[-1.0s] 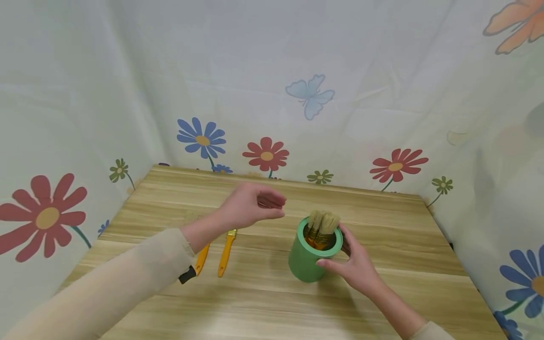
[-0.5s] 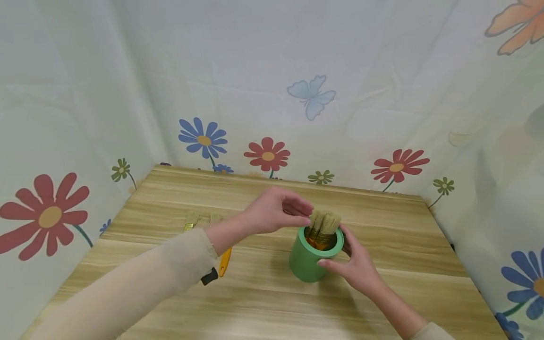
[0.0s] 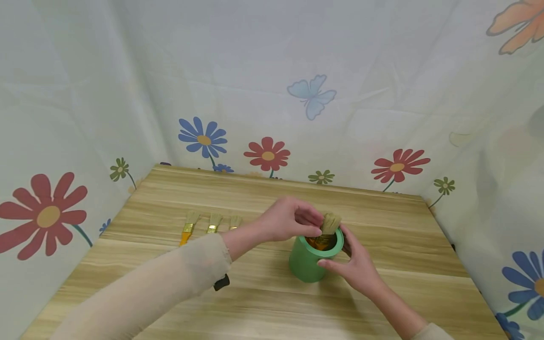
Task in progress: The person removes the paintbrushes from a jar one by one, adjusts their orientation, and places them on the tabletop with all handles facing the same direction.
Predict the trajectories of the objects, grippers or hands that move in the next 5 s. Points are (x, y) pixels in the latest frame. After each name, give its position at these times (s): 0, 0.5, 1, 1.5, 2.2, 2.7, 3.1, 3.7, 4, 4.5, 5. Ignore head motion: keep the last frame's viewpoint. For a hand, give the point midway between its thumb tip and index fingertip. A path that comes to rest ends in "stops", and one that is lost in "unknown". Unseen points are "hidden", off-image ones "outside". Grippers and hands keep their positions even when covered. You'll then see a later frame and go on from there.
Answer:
wide orange-handled paintbrush: (326, 230) (326, 230) (329, 232) (328, 236) (327, 234) (322, 227) (316, 214) (289, 200) (269, 216) (259, 236) (256, 241)
left hand: (316, 227) (319, 226) (325, 226) (329, 227) (325, 222) (319, 206) (310, 189) (280, 171) (264, 185) (256, 203) (254, 208)

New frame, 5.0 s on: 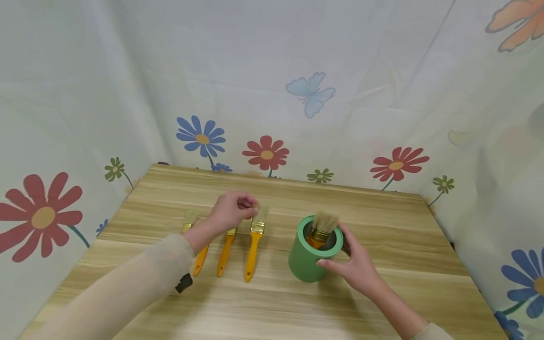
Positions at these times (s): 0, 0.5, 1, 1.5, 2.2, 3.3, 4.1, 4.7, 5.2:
wide orange-handled paintbrush: (255, 241) (253, 240) (254, 240) (254, 242) (255, 243) (253, 243) (254, 255) stops
left hand: (253, 208) (250, 211) (250, 212) (250, 212) (249, 212) (253, 214) (287, 208) (311, 220) (316, 221)

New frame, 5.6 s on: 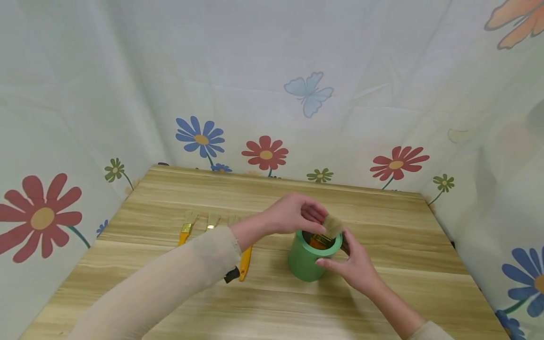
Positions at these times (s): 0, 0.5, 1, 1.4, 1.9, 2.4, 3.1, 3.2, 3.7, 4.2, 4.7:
wide orange-handled paintbrush: (325, 237) (324, 240) (325, 239) (321, 234) (316, 224) (309, 203) (277, 194) (274, 201) (275, 233) (275, 243) (275, 243)
left hand: (320, 223) (325, 228) (325, 225) (321, 220) (312, 201) (300, 176) (267, 164) (265, 170) (270, 201) (272, 211) (273, 212)

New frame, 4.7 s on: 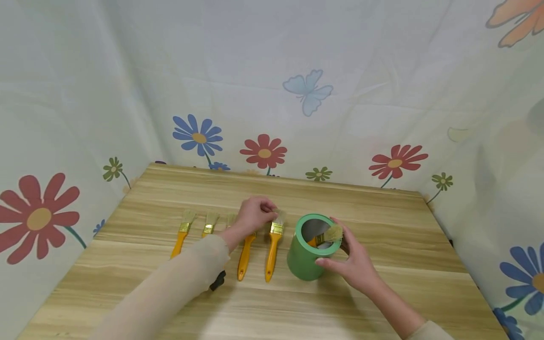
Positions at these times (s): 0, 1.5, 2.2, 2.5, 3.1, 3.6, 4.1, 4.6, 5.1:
wide orange-handled paintbrush: (274, 243) (272, 244) (270, 245) (271, 226) stops
left hand: (272, 212) (266, 212) (266, 216) (269, 213) (276, 212) (279, 221) (294, 229) (305, 232) (308, 233)
right hand: (317, 236) (317, 236) (317, 236) (317, 236) (318, 235) (328, 232) (335, 227) (336, 228) (333, 231)

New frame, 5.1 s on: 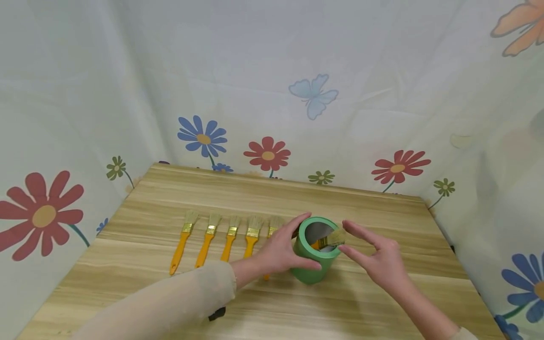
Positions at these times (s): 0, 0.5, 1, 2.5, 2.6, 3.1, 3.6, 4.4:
narrow orange-handled paintbrush: (326, 241) (326, 241) (325, 240) (330, 225) (335, 223) (368, 203) (378, 225) (359, 254)
right hand: (335, 234) (333, 235) (330, 232) (348, 207) (356, 201) (394, 180) (391, 197) (358, 218)

